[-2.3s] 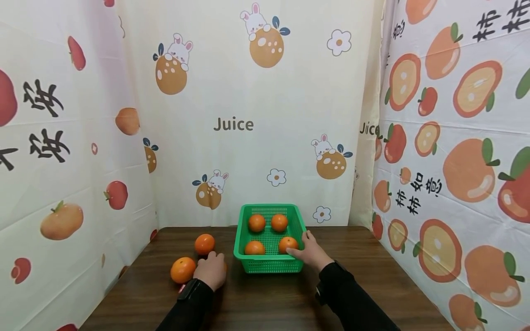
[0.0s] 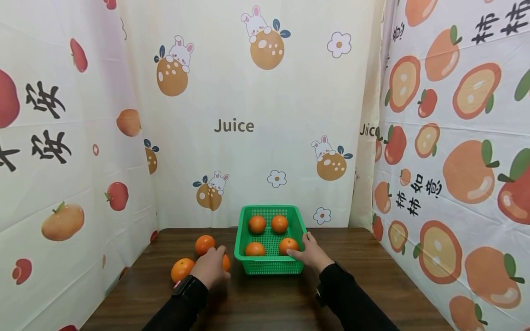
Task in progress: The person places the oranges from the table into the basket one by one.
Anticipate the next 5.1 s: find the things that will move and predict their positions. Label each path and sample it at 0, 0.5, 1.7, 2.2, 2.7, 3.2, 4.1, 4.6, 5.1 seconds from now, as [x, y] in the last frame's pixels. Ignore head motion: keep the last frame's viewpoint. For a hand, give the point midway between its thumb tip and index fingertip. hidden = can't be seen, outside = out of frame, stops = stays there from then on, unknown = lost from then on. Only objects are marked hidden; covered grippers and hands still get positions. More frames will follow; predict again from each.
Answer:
orange: [222, 263] [224, 257] [232, 247] [237, 241] [242, 238] [252, 235] [268, 239] [271, 242] [271, 244]
left hand: [226, 267] [228, 261] [238, 249] [242, 242] [247, 240] [258, 236] [274, 242] stops

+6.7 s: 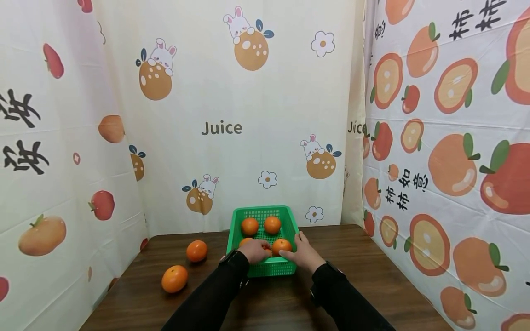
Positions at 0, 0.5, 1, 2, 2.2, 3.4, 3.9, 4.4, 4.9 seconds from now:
left hand: [270, 254] [270, 256] [269, 257] [270, 255] [270, 256] [270, 252] [270, 251] [255, 245] [232, 241]

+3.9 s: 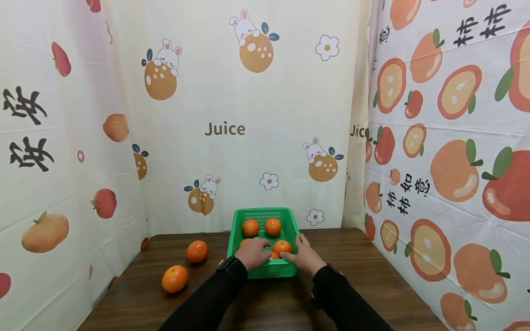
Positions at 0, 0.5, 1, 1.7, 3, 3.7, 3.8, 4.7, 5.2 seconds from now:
orange: [175, 279] [175, 279] [175, 279] hidden hidden hidden hidden [205, 250] [215, 244]
left hand: [271, 252] [256, 246] [233, 241] [190, 268] [186, 277] [193, 264] [195, 262] [210, 255] [221, 247]

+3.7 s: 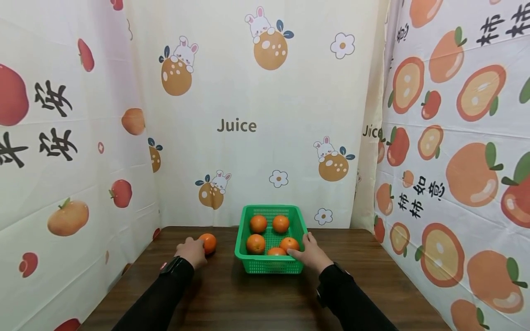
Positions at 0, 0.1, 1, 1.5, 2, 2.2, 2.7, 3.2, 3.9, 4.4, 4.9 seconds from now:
orange: hidden hidden [215, 243] [225, 238] [232, 235] [236, 234] [245, 234] [248, 236] [253, 239] [254, 241] [257, 245]
left hand: [203, 256] [205, 254] [219, 248] [230, 241] [238, 237] [243, 236] [251, 236] [254, 238] [260, 241] [262, 243] [263, 249]

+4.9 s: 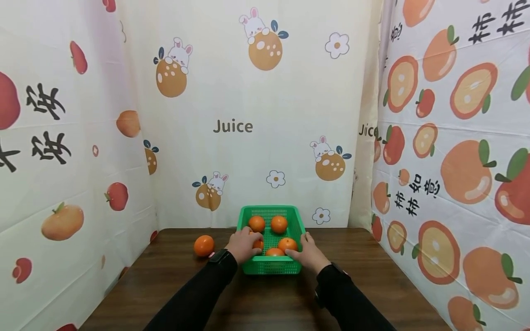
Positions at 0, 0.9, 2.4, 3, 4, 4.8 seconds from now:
left hand: [261, 249] [262, 253] [259, 255] [258, 252] [214, 241] [216, 256]

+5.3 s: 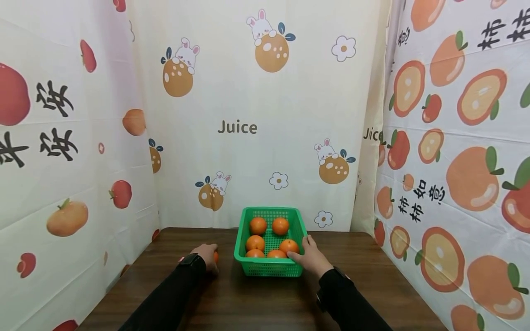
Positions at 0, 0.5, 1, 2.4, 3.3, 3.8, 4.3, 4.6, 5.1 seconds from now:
orange: [212, 257] [214, 258] [214, 258] [218, 253] [220, 243] [223, 237] [229, 233] [232, 231] [239, 232]
left hand: [215, 263] [217, 265] [217, 264] [221, 260] [223, 251] [227, 245] [234, 240] [237, 238] [244, 238]

